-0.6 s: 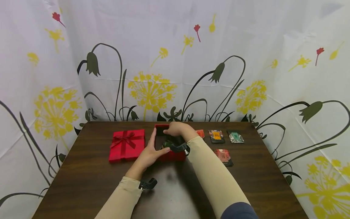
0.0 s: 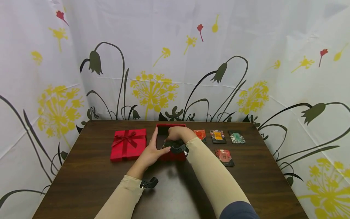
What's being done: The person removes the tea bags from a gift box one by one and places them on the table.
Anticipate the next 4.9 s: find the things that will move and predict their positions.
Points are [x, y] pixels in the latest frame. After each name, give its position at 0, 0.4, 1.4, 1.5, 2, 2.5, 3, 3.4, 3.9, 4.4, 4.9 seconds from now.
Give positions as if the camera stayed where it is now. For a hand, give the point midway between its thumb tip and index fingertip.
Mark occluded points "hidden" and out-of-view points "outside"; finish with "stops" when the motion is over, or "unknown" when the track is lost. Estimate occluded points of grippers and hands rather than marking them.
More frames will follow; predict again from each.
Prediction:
green tea bag packet: [167, 144] [164, 145] [163, 142] [163, 142] [168, 129] [170, 129] [173, 122] [180, 128] [195, 139] [228, 152] [251, 157]
right hand: [161, 141] [160, 142] [156, 143] [155, 142] [158, 130] [161, 127] [168, 122] [174, 128] [191, 138] [223, 148] [247, 150]

